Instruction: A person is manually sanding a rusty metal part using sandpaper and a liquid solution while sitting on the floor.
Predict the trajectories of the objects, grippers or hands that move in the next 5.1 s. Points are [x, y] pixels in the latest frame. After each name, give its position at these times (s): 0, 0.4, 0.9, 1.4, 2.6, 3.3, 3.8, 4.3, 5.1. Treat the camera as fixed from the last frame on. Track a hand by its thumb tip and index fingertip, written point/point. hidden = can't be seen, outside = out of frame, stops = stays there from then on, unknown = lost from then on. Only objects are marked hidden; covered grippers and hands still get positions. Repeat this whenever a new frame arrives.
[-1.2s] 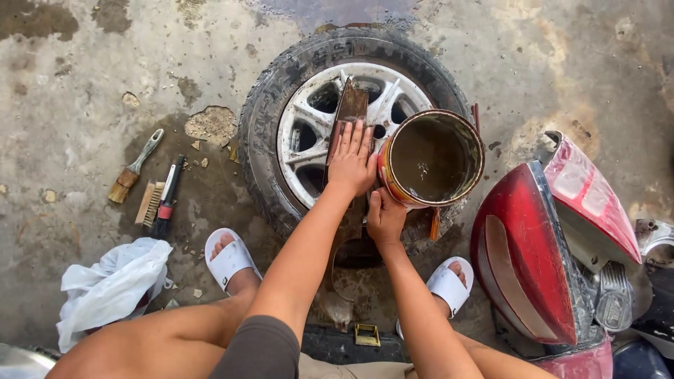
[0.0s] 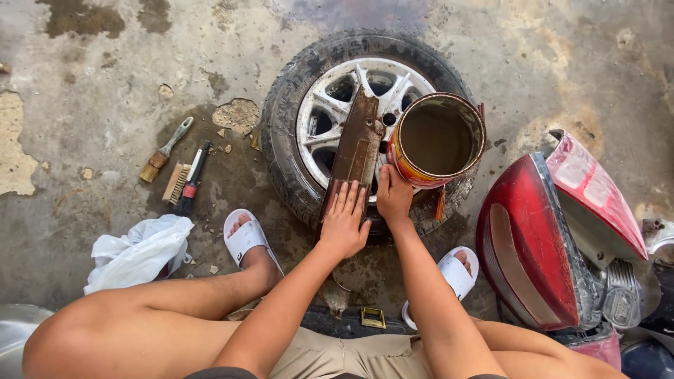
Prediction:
long rusty metal part: [350, 181] [353, 181] [360, 197] [356, 197] [363, 174] [358, 168] [368, 165] [364, 166] [357, 164]
reddish-brown sandpaper piece: [343, 194] [340, 205] [311, 189] [316, 204] [328, 214] [326, 217] [332, 195] [326, 169] [322, 211]
left hand: [368, 221]/[363, 189] [360, 226]/[357, 197] [336, 208]/[329, 177] [336, 224]/[334, 196] [368, 242]/[351, 209] [368, 252]/[348, 213] [368, 227]/[351, 193] [362, 196]/[343, 167] [358, 240]/[342, 206]
right hand: [384, 169]/[379, 169] [373, 196]/[379, 212] [331, 251]/[334, 250] [344, 259]/[343, 253] [363, 234]/[347, 238] [365, 229]/[356, 233] [363, 224]/[349, 233] [344, 229]/[343, 224] [351, 223]/[347, 228]

